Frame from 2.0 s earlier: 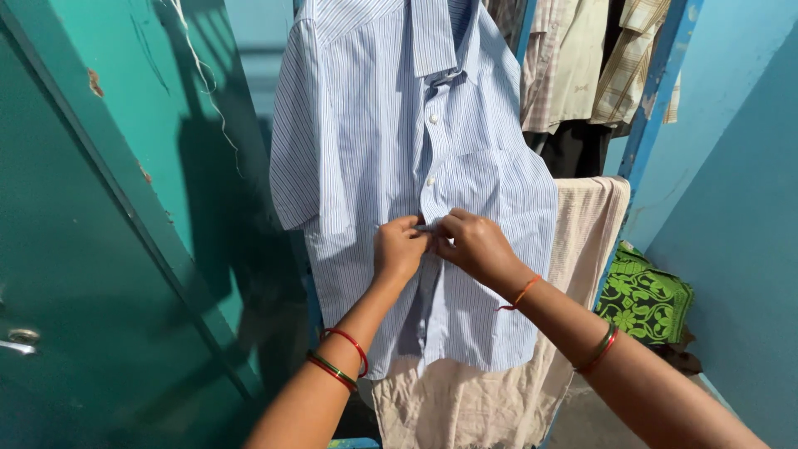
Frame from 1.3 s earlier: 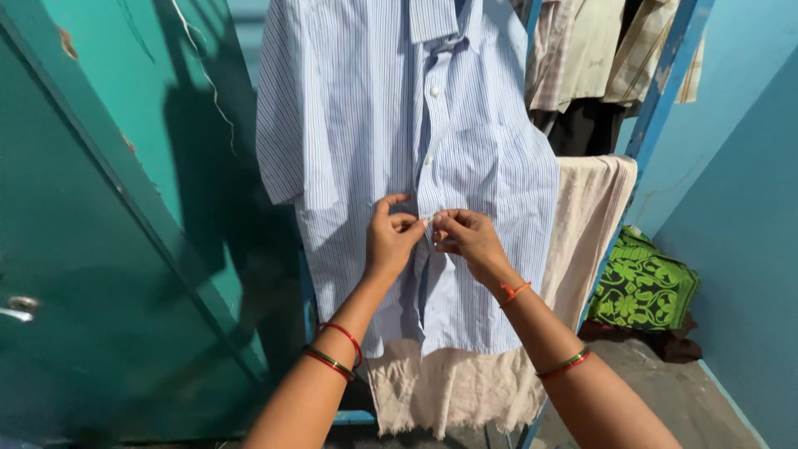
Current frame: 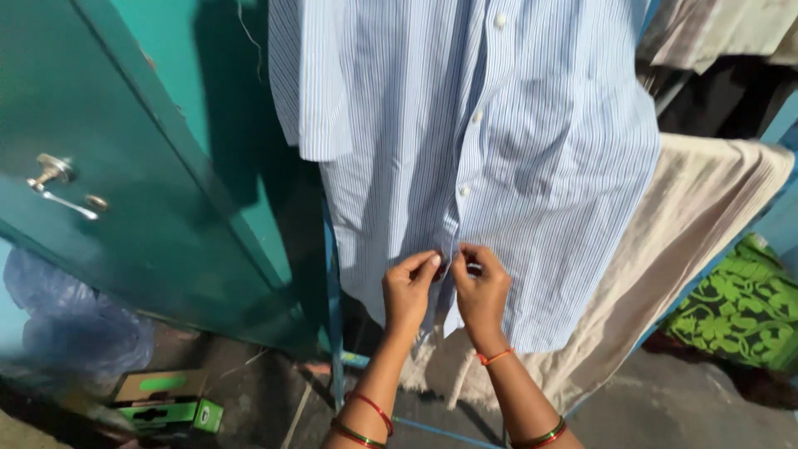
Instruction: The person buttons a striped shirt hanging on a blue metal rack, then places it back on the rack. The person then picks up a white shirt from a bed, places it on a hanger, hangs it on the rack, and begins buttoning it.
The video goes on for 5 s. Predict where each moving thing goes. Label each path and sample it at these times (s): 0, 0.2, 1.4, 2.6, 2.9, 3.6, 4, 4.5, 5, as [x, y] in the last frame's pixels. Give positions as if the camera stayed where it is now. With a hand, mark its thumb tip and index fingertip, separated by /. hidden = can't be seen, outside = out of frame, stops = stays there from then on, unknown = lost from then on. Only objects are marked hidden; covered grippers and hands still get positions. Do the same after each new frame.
blue and white striped shirt on a hanger: [468, 125] [474, 132] [487, 139] [481, 137] [478, 133] [482, 126] [476, 132] [481, 139] [496, 128]
left hand: [438, 259]/[435, 250] [449, 261]/[439, 250] [454, 255]/[455, 253] [460, 257]/[463, 255] [460, 251]/[462, 258] [459, 251]/[461, 249] [456, 254]/[452, 251] [464, 252]/[466, 247] [462, 283]/[461, 269]
right hand: [457, 254]/[460, 247] [473, 258]/[474, 255] [470, 261]/[473, 259] [464, 261]/[470, 259] [460, 262]/[465, 258] [469, 257]/[466, 256] [456, 265]/[461, 263] [472, 264]/[477, 263] [481, 292]/[486, 290]

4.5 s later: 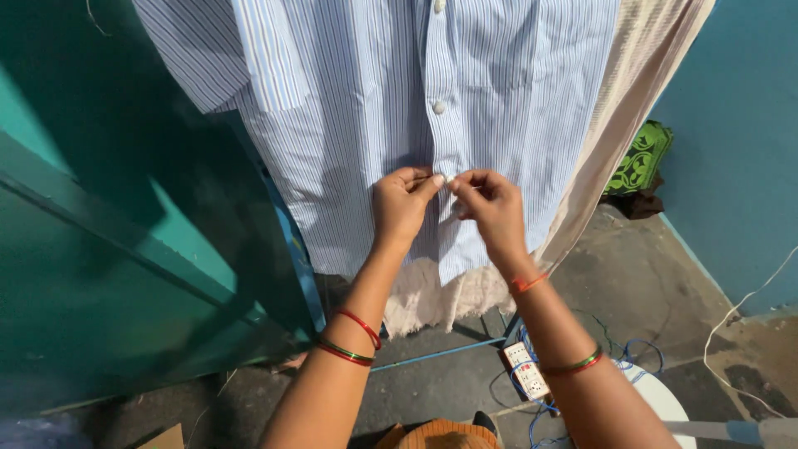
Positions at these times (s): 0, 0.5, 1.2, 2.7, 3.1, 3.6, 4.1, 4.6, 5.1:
blue and white striped shirt on a hanger: [424, 44] [438, 23] [443, 16] [503, 50] [536, 59] [560, 56] [502, 48] [484, 58] [490, 57]
left hand: [440, 177]/[438, 172] [446, 210]/[439, 197] [449, 210]/[436, 204] [462, 247]/[454, 242] [457, 243]/[450, 235] [466, 244]/[454, 231] [462, 238]/[452, 226] [453, 236]/[451, 227] [454, 225]/[455, 228]
right hand: [455, 186]/[458, 183] [466, 212]/[470, 209] [471, 236]/[472, 234] [480, 238]/[476, 245] [482, 235]/[478, 238] [481, 238]/[472, 238] [480, 237]/[471, 240] [470, 240]/[470, 240] [474, 239]/[472, 234]

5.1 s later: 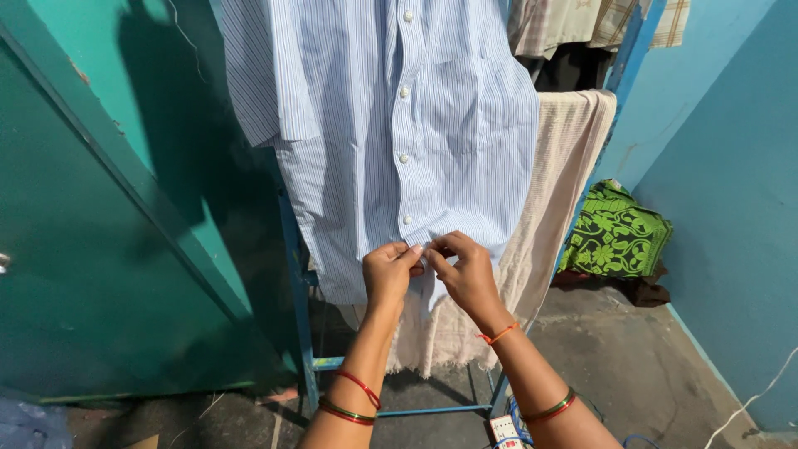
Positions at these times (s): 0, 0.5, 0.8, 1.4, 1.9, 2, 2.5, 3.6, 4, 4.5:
blue and white striped shirt on a hanger: [397, 97] [398, 100] [397, 103] [398, 115] [412, 72] [412, 72] outside outside [401, 3] outside
left hand: [418, 244]/[420, 248] [421, 248]/[415, 245] [417, 247]/[409, 235] [420, 267]/[398, 238] [397, 170]/[387, 149] [384, 112]/[374, 90] outside outside outside outside
right hand: [430, 252]/[430, 250] [433, 255]/[433, 248] [431, 250]/[431, 245] [429, 253]/[430, 256] [449, 149]/[450, 151] [460, 101]/[459, 103] outside outside outside outside

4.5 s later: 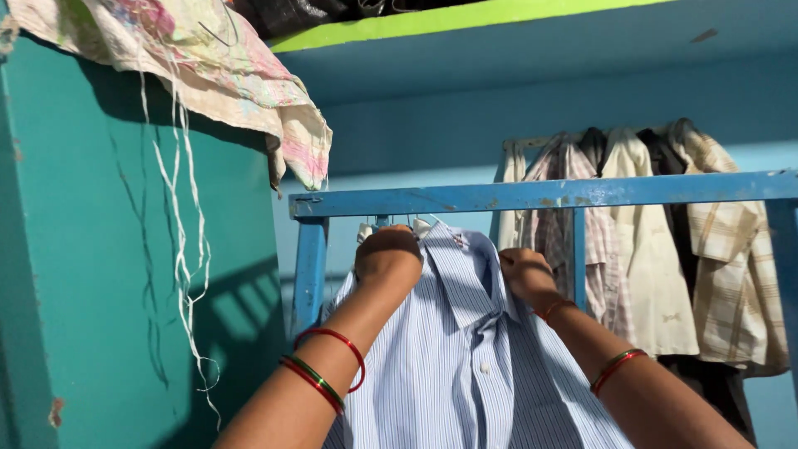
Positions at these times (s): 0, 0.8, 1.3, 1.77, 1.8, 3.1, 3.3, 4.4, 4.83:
blue and white striped shirt on a hanger: [468, 387] [462, 373] [464, 410] [442, 414] [442, 414] outside outside [490, 341] [478, 341]
left hand: [400, 254]/[397, 253] [411, 229]/[407, 232] [451, 299]/[448, 262] outside/[442, 434] outside/[441, 441] outside outside [523, 318]/[512, 321] outside
right hand: [502, 259]/[501, 267] [485, 257]/[484, 265] [502, 272]/[508, 258] [548, 369]/[549, 358] [553, 381]/[554, 371] outside outside [581, 308]/[591, 288] [556, 422]/[561, 415]

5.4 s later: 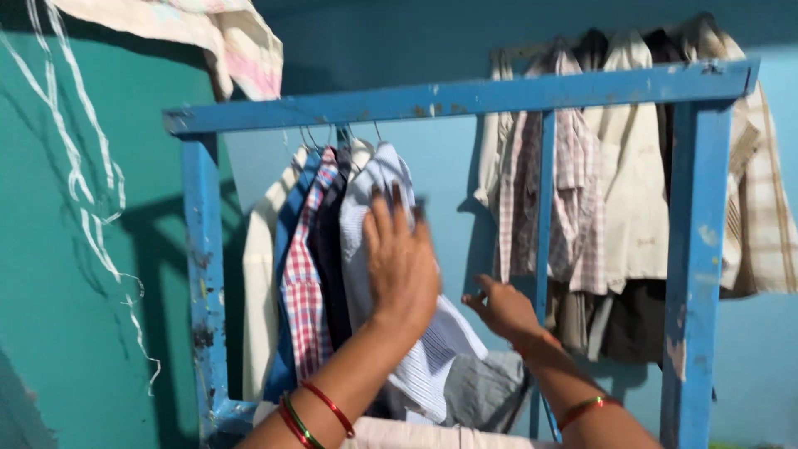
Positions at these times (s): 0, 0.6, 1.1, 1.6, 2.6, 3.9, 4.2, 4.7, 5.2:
blue and white striped shirt on a hanger: [418, 312] [394, 283] [430, 288] [401, 287] [382, 294] [407, 284] [404, 290] [397, 293] [372, 299]
left hand: [418, 243]/[414, 213] [343, 184]/[343, 179] [406, 190]/[399, 191] [357, 182]/[352, 186] [323, 358]/[314, 342] [365, 308]/[380, 298] [353, 288]/[346, 289] [287, 323]/[291, 295] [283, 351]/[282, 330]
right hand: [465, 301]/[477, 280] [446, 295]/[455, 277] [463, 283]/[457, 265] [451, 279]/[461, 268] [438, 370]/[429, 327] [412, 326]/[408, 299] [423, 324]/[409, 313] [406, 322]/[405, 286] [315, 395]/[317, 341]

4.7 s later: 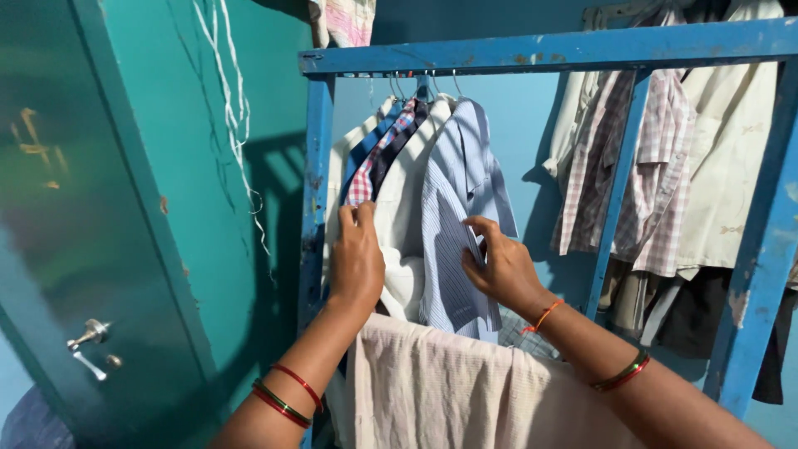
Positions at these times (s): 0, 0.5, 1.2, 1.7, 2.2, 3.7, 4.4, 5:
blue and white striped shirt on a hanger: [461, 224] [436, 230] [445, 235] [450, 236] [447, 220] [441, 238] [446, 244] [449, 234]
left hand: [365, 235]/[371, 213] [356, 263]/[356, 246] [398, 245]/[338, 195] [396, 249]/[363, 213] [389, 243]/[381, 215] [356, 235]/[340, 194] [361, 239]/[344, 195] [362, 236]/[347, 195]
right hand: [464, 253]/[469, 220] [379, 301]/[385, 258] [421, 222]/[423, 220] [427, 151]/[452, 142] [425, 148]/[449, 135] [440, 320]/[436, 308] [481, 290]/[481, 291] [508, 229]/[509, 223]

